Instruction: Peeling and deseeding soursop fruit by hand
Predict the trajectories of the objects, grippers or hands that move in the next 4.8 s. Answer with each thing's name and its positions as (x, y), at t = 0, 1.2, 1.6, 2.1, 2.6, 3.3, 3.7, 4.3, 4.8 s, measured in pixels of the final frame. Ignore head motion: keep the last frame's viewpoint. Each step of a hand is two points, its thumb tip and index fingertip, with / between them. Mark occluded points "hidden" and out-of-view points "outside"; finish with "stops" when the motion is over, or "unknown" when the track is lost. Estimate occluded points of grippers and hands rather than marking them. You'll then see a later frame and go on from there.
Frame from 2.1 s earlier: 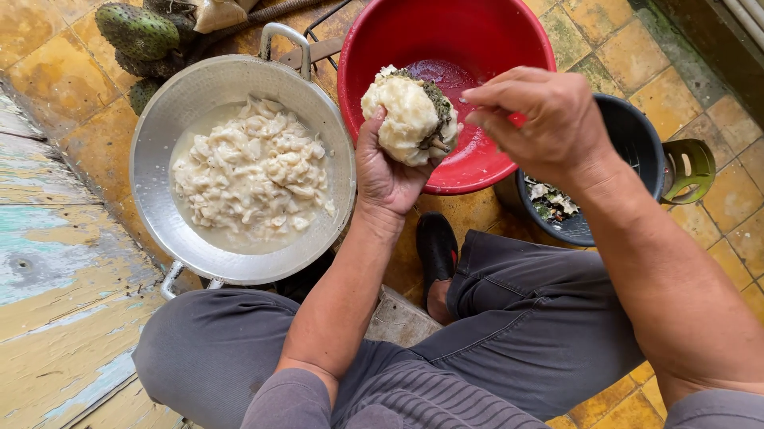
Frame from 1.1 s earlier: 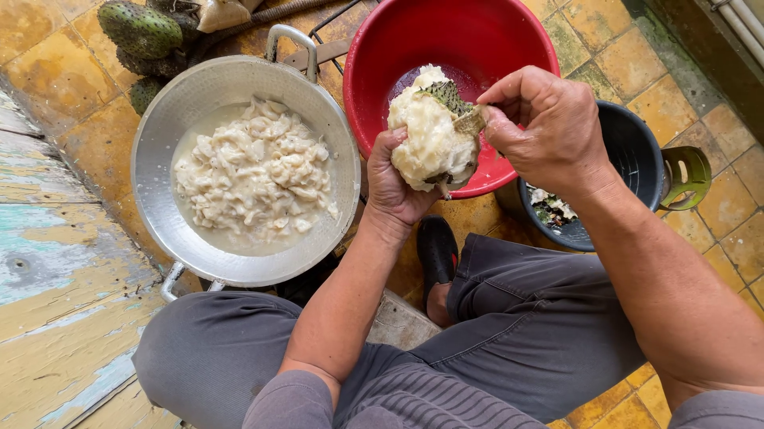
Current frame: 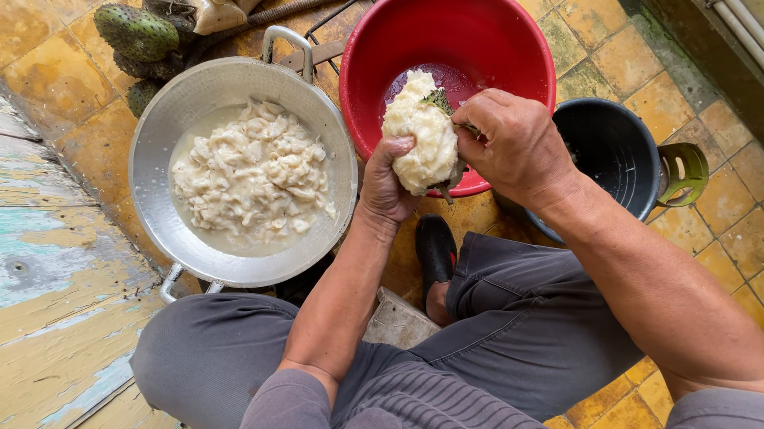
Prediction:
partly peeled soursop fruit: (421, 133) (416, 123) (395, 90) (389, 80) (393, 69) (396, 77) (404, 83) (434, 112) (444, 125)
left hand: (406, 141)/(423, 118) (381, 117)/(414, 96) (362, 87)/(401, 62) (354, 80)/(384, 58) (350, 60)/(389, 43) (352, 73)/(387, 54) (370, 85)/(401, 66) (390, 115)/(436, 82) (425, 141)/(442, 110)
right hand: (458, 123)/(462, 131) (469, 132)/(475, 135) (729, 81)/(727, 76) (645, 142)/(654, 138) (435, 154)/(424, 150) (448, 142)/(450, 142) unknown

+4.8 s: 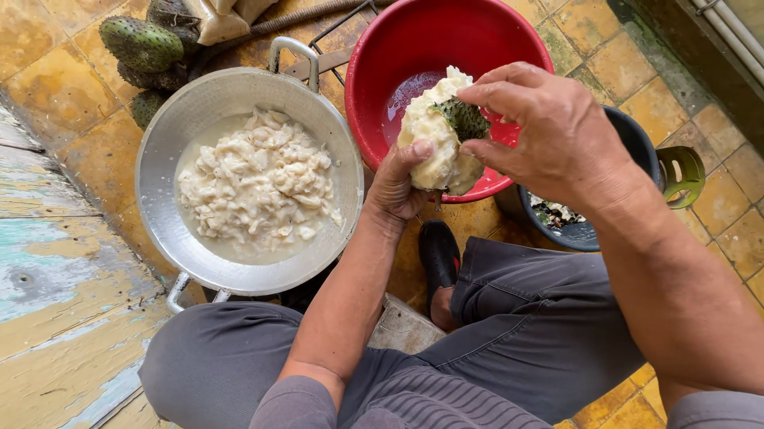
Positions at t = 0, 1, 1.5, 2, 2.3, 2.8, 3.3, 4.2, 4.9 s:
partly peeled soursop fruit: (443, 133) (445, 153) (446, 154) (451, 147) (450, 146) (450, 142) (451, 145) (448, 147) (444, 139)
left hand: (424, 150)/(441, 118) (447, 165)/(453, 124) (446, 157)/(457, 127) (435, 147)/(454, 129) (433, 145)/(454, 131) (432, 140)/(451, 130) (436, 144)/(452, 128) (432, 147)/(451, 131) (422, 140)/(444, 125)
right hand: (477, 149)/(468, 98) (493, 153)/(472, 131) (498, 146)/(479, 135) (495, 132)/(486, 124) (491, 129)/(485, 125) (478, 132)/(482, 121) (474, 120)/(482, 123) (487, 149)/(484, 133) (474, 136)/(483, 122)

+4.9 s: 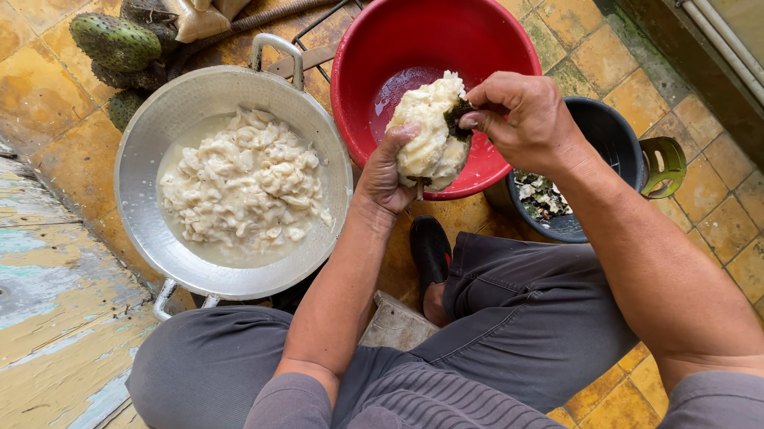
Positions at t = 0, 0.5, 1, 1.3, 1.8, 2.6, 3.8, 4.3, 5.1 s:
partly peeled soursop fruit: (432, 132) (434, 133) (436, 134) (437, 136) (440, 138) (433, 134) (441, 144) (450, 150) (429, 134)
left hand: (410, 133)/(432, 118) (416, 135)/(435, 117) (415, 133)/(436, 118) (416, 135)/(438, 120) (418, 137)/(439, 122) (418, 137)/(431, 118) (426, 145)/(441, 127) (434, 149)/(451, 135) (409, 134)/(428, 113)
right hand: (463, 128)/(471, 113) (466, 143)/(467, 115) (466, 134)/(475, 115) (466, 133)/(467, 119) (470, 136)/(462, 124) (466, 116)/(479, 111) (465, 108)/(466, 99) (475, 95)/(471, 85) (466, 140)/(454, 108)

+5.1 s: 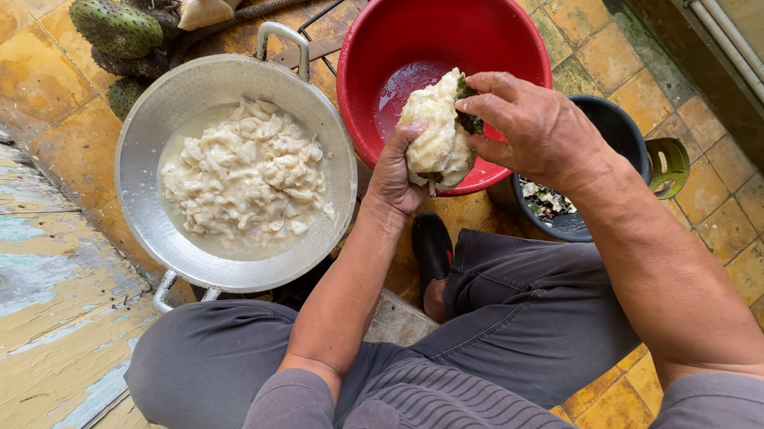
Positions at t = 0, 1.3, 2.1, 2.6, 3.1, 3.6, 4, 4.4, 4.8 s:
partly peeled soursop fruit: (438, 131) (436, 120) (420, 118) (415, 110) (238, 132) (210, 168) (205, 184) stops
small piece of soursop skin with white pulp: hidden (480, 81) (527, 59) (518, 58) (468, 55) (403, 77) (357, 121) (283, 172) (259, 194)
left hand: (418, 130)/(438, 109) (408, 135)/(431, 106) (388, 134)/(424, 85) (411, 125)/(410, 92) (268, 146)/(207, 116) (246, 182)/(177, 162) (261, 170)/(200, 150) (276, 190)/(270, 179) (258, 203)/(253, 212)
right hand: (477, 138)/(466, 104) (486, 93)/(480, 82) (546, 53)/(542, 52) (534, 53)/(538, 46) (483, 47)/(488, 41) (415, 71)/(413, 63) (372, 115)/(360, 105) (297, 161)/(289, 157) (281, 180)/(269, 179)

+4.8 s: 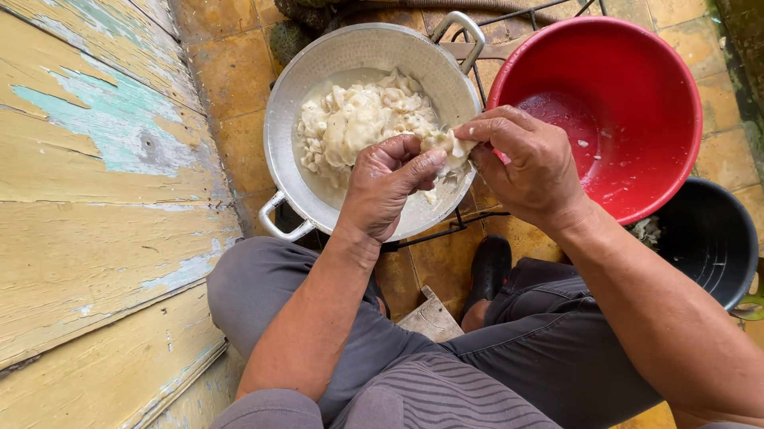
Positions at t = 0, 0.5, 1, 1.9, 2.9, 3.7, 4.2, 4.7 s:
small piece of soursop skin with white pulp: (445, 147) (431, 156) (435, 155) (424, 152) (418, 148) (419, 141) (417, 138) (430, 147)
left hand: (445, 153)/(431, 160) (429, 159)/(418, 163) (423, 153)/(425, 149) (441, 155)/(430, 149) (419, 159)/(411, 152) (398, 140)/(393, 148) (413, 146)/(402, 147) (421, 153)/(407, 149)
right hand: (468, 142)/(462, 136) (462, 152)/(455, 145) (460, 151)/(457, 144) (443, 158)/(448, 139) (470, 128)/(465, 132) (463, 141)/(455, 138) (451, 147)/(449, 142) (455, 152)/(451, 147)

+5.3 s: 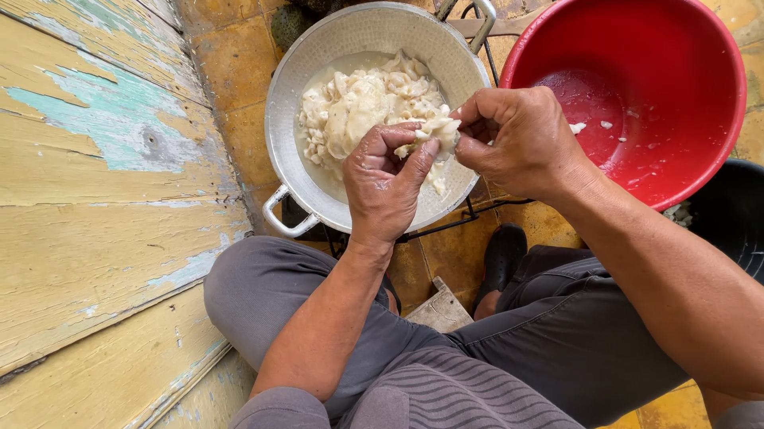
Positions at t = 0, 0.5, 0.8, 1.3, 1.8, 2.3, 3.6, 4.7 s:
small piece of soursop skin with white pulp: (437, 133) (432, 131) (422, 121) (421, 122) (417, 121) (415, 122) (408, 114) (374, 104)
left hand: (436, 143)/(419, 140) (402, 139)/(395, 129) (411, 137)/(398, 130) (410, 139)/(398, 129) (393, 136)/(387, 128) (414, 140)/(397, 134) (392, 133)/(383, 125) (358, 126)/(355, 121)
right hand: (457, 140)/(457, 131) (451, 132)/(441, 123) (447, 142)/(449, 118) (451, 137)/(451, 132) (450, 134)/(440, 117) (446, 125)/(447, 122) (445, 122)/(438, 117) (452, 121)/(434, 116)

